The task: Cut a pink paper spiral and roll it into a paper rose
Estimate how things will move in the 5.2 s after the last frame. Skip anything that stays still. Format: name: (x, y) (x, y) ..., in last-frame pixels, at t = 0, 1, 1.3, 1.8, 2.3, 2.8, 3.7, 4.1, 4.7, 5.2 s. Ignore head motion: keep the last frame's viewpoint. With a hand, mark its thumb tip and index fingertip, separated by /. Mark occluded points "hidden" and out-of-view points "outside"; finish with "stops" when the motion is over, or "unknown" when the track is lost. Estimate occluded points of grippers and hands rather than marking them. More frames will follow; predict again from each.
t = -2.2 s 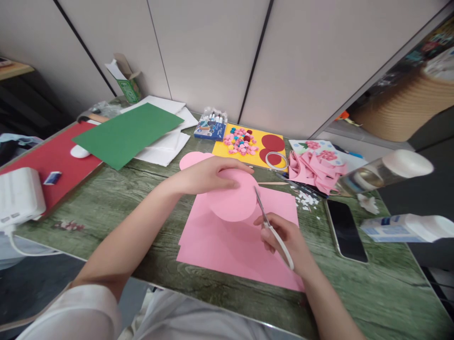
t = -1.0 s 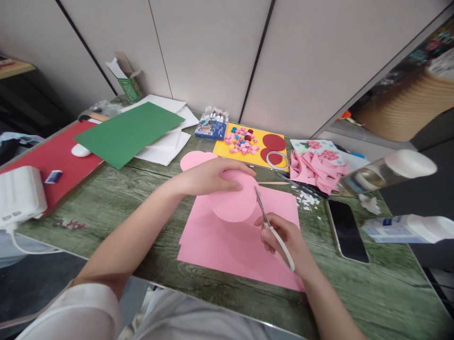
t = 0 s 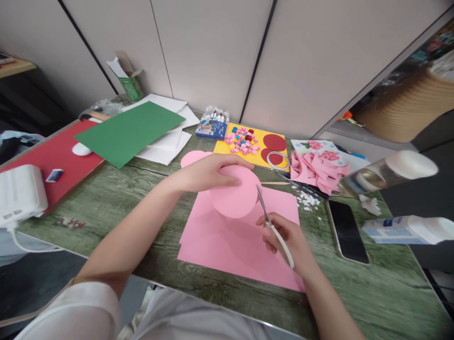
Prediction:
left hand: (238, 182)/(254, 170) (238, 182)/(256, 170) (240, 187)/(257, 176) (240, 185)/(258, 172) (240, 184)/(256, 171) (241, 188)/(260, 175) (240, 187)/(258, 176) (243, 192)/(258, 180) (240, 186)/(256, 174) (241, 193)/(259, 181)

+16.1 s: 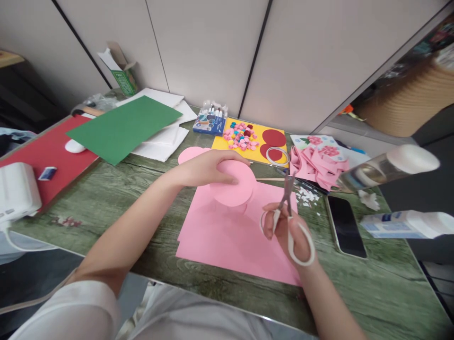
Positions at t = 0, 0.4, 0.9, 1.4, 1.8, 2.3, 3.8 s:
pink paper circle: (232, 183) (235, 174) (235, 175) (238, 189) stops
white-handled scissors: (287, 210) (269, 219) stops
left hand: (235, 180)/(249, 166) (237, 171)/(249, 153) (238, 171)/(250, 153) (241, 183)/(257, 169) (240, 184)/(258, 171) (239, 185)/(256, 173) (241, 184)/(256, 166)
right hand: (290, 216)/(268, 209) (266, 226)/(253, 222) (267, 224)/(254, 220) (266, 224)/(253, 220) (265, 223)/(254, 221) (262, 224)/(253, 224) (259, 222)/(254, 221)

